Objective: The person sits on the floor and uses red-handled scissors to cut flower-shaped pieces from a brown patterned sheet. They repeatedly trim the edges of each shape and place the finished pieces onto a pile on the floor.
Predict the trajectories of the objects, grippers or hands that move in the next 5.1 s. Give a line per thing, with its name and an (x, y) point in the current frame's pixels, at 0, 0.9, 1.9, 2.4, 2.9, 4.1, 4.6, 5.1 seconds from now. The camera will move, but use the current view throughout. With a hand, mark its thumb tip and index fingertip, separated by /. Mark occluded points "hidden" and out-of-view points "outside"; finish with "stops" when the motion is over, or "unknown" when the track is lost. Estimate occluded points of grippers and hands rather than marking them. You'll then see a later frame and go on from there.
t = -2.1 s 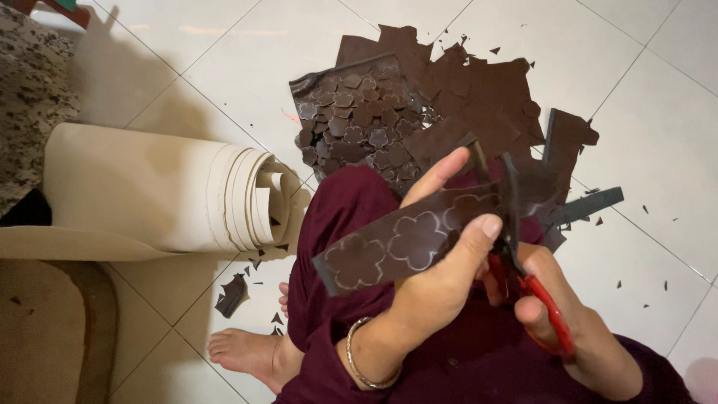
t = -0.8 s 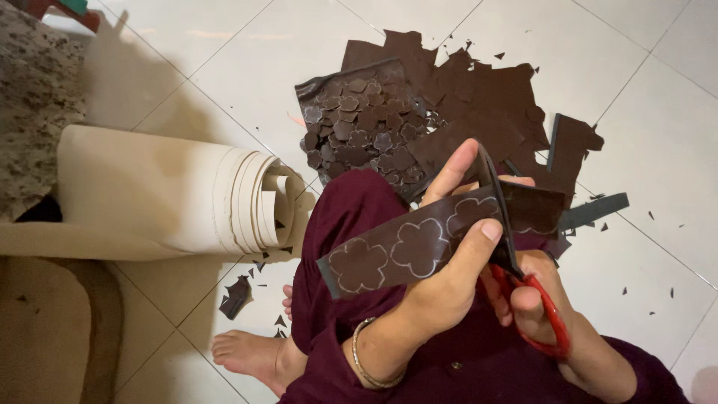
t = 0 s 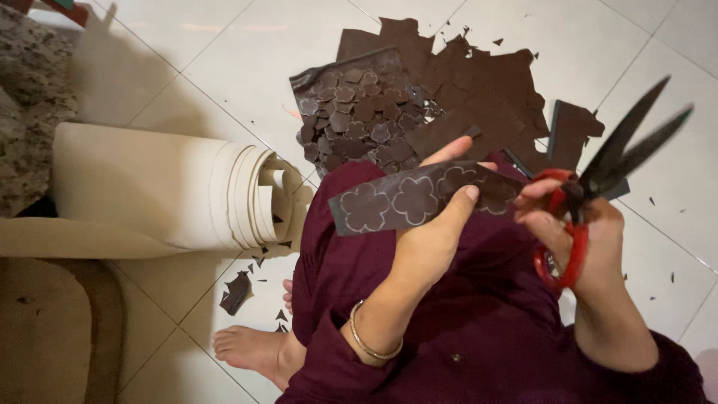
red-handled scissors: (581, 193) (615, 200) (529, 246) (530, 248) (534, 249) (665, 99) (642, 135) (535, 249)
brown strip with flower outlines: (409, 199) (486, 276) stops
small brown flower piece: (500, 194) (521, 212) (489, 210) (487, 216) (484, 211) (655, 27) (623, 84) (519, 219)
left hand: (472, 189)/(465, 138) (519, 262)/(521, 208) (497, 217)/(491, 214) (501, 223)/(494, 219) (498, 222)/(492, 213) (558, 109)/(532, 70) unknown
right hand: (528, 217)/(530, 195) (554, 208)/(560, 205) (531, 300)/(481, 239) (555, 301)/(500, 262) (578, 298)/(520, 272) (710, 100)/(618, 147) (674, 127)/(615, 180) (558, 247)/(522, 281)

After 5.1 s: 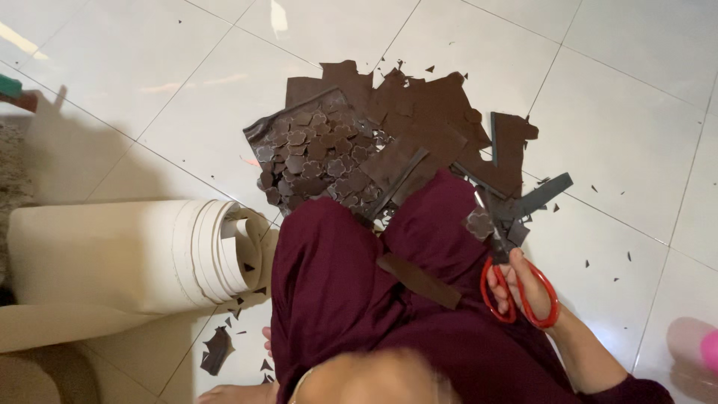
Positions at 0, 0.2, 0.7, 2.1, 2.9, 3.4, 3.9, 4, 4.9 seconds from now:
red-handled scissors: (500, 249) (504, 238) (500, 288) (510, 289) (513, 290) (519, 282) (524, 285) (523, 284) (501, 274)
small brown flower piece: (480, 223) (483, 205) (459, 242) (464, 251) (468, 252) (466, 251) (464, 247) (462, 247) (454, 235)
left hand: outside (459, 247)/(429, 195) (478, 251)/(466, 234) (479, 262)/(465, 235) (481, 261)/(465, 231) (477, 263)/(459, 228) (470, 263)/(454, 229) (468, 263)/(452, 228) (463, 247)/(449, 216)
right hand: (519, 244)/(495, 282) (525, 252)/(489, 274) (512, 323)/(472, 292) (530, 328)/(479, 291) (541, 323)/(499, 299) (554, 321)/(516, 308) (557, 325)/(520, 309) (558, 326)/(523, 309) (524, 309)/(495, 304)

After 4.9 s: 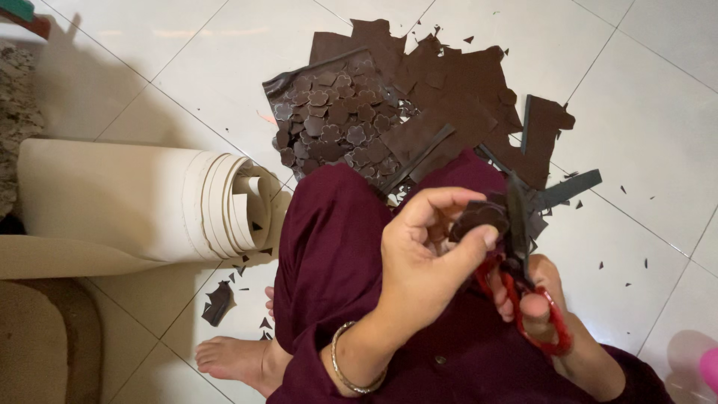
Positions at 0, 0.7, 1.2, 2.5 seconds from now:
red-handled scissors: (516, 267) (508, 246) (508, 249) (517, 252)
small brown flower piece: (479, 220) (467, 205) (475, 210) (473, 206)
left hand: (487, 234)/(476, 200) (476, 216)/(467, 181) (484, 222)/(478, 187) (475, 221)/(471, 188)
right hand: (537, 305)/(504, 295) (538, 297)/(477, 258) (542, 298)/(465, 258) (562, 300)/(482, 266)

